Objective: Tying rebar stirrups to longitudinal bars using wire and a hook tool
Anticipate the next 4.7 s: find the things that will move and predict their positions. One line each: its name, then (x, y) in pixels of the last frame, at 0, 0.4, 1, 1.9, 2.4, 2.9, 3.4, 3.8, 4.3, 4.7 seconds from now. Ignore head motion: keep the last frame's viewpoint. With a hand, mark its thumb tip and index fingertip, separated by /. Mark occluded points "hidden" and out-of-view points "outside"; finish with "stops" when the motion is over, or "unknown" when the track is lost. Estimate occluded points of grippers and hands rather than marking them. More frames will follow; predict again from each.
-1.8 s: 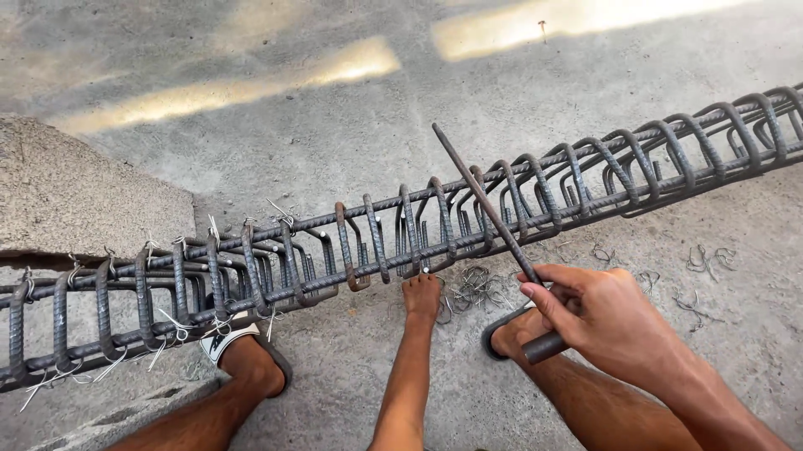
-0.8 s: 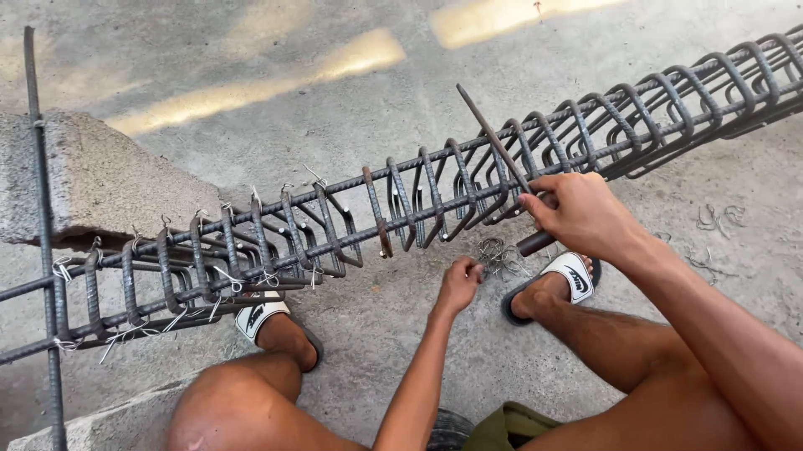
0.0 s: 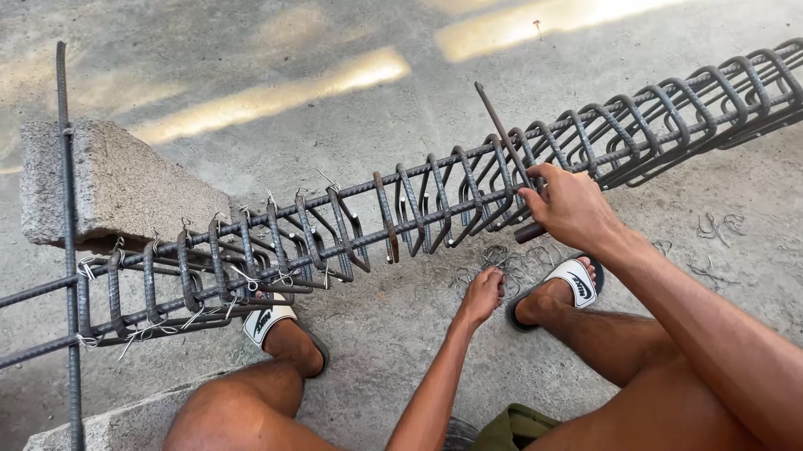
T-handled metal hook tool: (518, 163) (511, 161) (436, 168) stops
piece of tie wire: (502, 276) hidden hidden (410, 202) (407, 203) (405, 204) (402, 205) (410, 229) (414, 245) (423, 247)
left hand: (498, 272)/(504, 285) (538, 311)/(519, 318) (353, 226)/(340, 243) (391, 169)/(397, 179) (433, 202)/(424, 195) (425, 202)/(418, 224) (385, 202)/(373, 238) (390, 241)/(380, 270) (393, 243)/(374, 273) (392, 257)/(374, 273)
right hand: (525, 198)/(528, 180) (523, 211)/(521, 169) (552, 358)/(538, 340) (427, 206)/(422, 227) (433, 209)/(440, 234) (431, 211)/(446, 234) (459, 204)/(426, 202) (474, 237)/(439, 226) (422, 242)/(436, 282) (438, 253)/(471, 276)

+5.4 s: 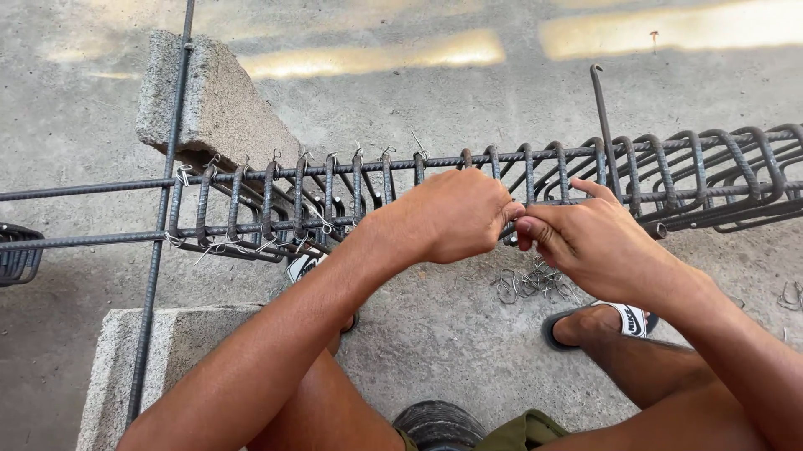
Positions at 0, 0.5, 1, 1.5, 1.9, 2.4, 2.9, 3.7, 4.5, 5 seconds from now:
piece of tie wire: (516, 219) (520, 224) (517, 258) (517, 238) (512, 205) (531, 194) (547, 180) (537, 152) (517, 172) (525, 169)
left hand: (507, 214)/(485, 234) (520, 210)/(493, 245) (513, 251)/(470, 275) (507, 222)/(482, 260) (483, 158)/(479, 185) (530, 174)/(512, 210) (544, 176)/(524, 192) (560, 161)/(550, 159) (504, 130)/(510, 186) (510, 137)/(495, 182)
right hand: (523, 228)/(530, 247) (536, 231)/(540, 235) (535, 265)/(548, 268) (538, 254)/(544, 254) (552, 227)/(550, 226) (543, 200)/(549, 223) (560, 171)/(565, 202) (561, 199)/(540, 228) (552, 185)/(547, 179) (551, 179)/(552, 178)

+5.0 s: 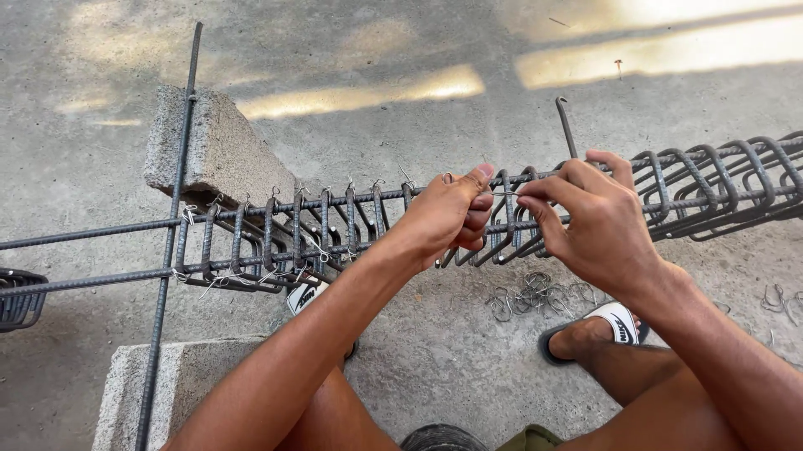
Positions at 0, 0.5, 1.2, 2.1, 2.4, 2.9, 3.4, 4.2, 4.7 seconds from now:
piece of tie wire: (503, 193) (458, 149) (507, 210) (498, 222) (518, 181) (518, 197) (509, 220) (500, 236) (498, 213)
left hand: (487, 164)/(476, 207) (449, 126)/(462, 157) (500, 183)/(474, 210) (515, 199)/(470, 224) (504, 167)/(482, 218) (503, 187)/(471, 230) (501, 209)/(461, 241) (495, 202)/(465, 235) (489, 187)/(462, 221)
right hand: (528, 201)/(528, 200) (590, 173)/(583, 164) (541, 231)/(531, 225) (529, 266)/(515, 237) (560, 173)/(552, 182) (546, 180)/(548, 181) (534, 219)/(528, 218) (530, 260)/(533, 247) (545, 213)/(529, 204)

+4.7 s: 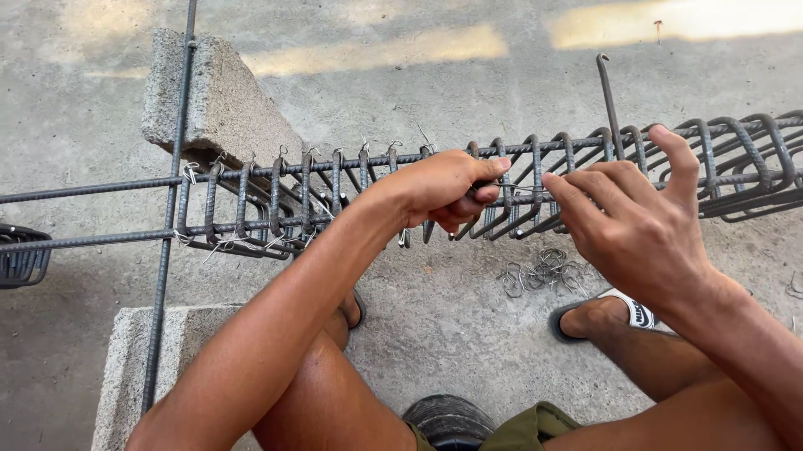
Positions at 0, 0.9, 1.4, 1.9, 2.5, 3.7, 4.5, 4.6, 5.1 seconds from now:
piece of tie wire: (517, 187) (506, 257) (525, 189) (520, 202) (505, 209) (553, 196) (527, 204) (526, 215) (514, 227)
left hand: (510, 157)/(478, 193) (506, 230)/(450, 246) (514, 161)/(484, 201) (509, 191)/(487, 215) (526, 178)/(470, 205) (577, 165)/(554, 181) (553, 149)/(507, 197) (559, 161)/(516, 203) (547, 190)/(505, 228)
right hand: (568, 188)/(552, 178) (539, 288)/(519, 287) (575, 186)/(557, 187) (547, 225)/(534, 211) (538, 220)/(525, 228) (563, 201)/(536, 228) (534, 206)/(503, 225) (520, 219)/(521, 264) (509, 242)/(508, 262)

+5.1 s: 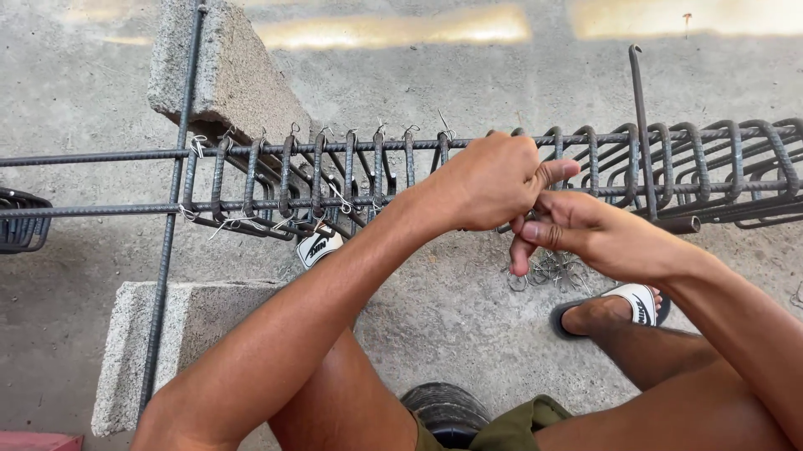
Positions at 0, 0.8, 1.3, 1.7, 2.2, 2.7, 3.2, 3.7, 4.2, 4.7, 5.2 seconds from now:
piece of tie wire: (532, 215) (533, 241) (523, 197) (486, 233) (458, 214) (458, 214) (460, 212) (462, 216) (468, 211) (473, 206) hidden
left hand: (569, 180)/(522, 216) (559, 215)/(515, 253) (523, 137)/(453, 182) (458, 164)/(446, 169) (436, 173)/(443, 171) (420, 176)/(429, 175) (429, 179)/(437, 175) (441, 181)/(451, 185) (456, 199)/(454, 191) (470, 206)/(445, 180) (458, 182)/(451, 196)
right hand: (526, 230)/(523, 251) (527, 263)/(530, 285) (551, 213)/(539, 230) (499, 249)/(487, 260) (466, 216)/(454, 226) (458, 228)/(444, 244) (465, 217)/(463, 249) (465, 219)/(467, 256) (474, 211)/(469, 249) (517, 189)/(514, 224) (625, 173)/(639, 180)

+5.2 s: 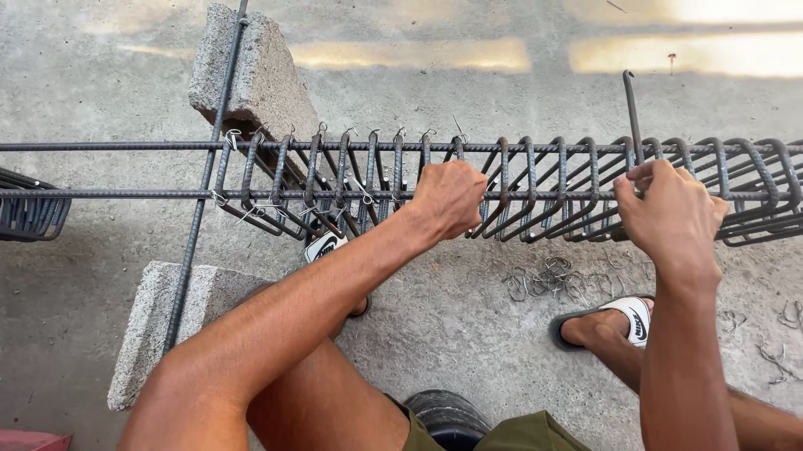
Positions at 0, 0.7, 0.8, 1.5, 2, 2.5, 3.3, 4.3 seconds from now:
T-handled metal hook tool: (639, 153) (653, 150) (682, 144) (528, 286) (538, 265) (530, 276) (553, 274) (561, 261)
left hand: (462, 186)/(456, 200) (465, 186)/(459, 188) (462, 191)/(459, 187) (468, 189)/(471, 183) (469, 190)/(468, 181) (481, 187)/(478, 180) (469, 185)/(464, 186) (453, 182)/(454, 175)
right hand: (623, 179)/(636, 187) (648, 185)/(667, 188) (674, 183)/(713, 179) (618, 353)/(565, 302) (618, 332)/(577, 280) (604, 346)/(562, 298) (605, 342)/(592, 288) (623, 318)/(596, 276)

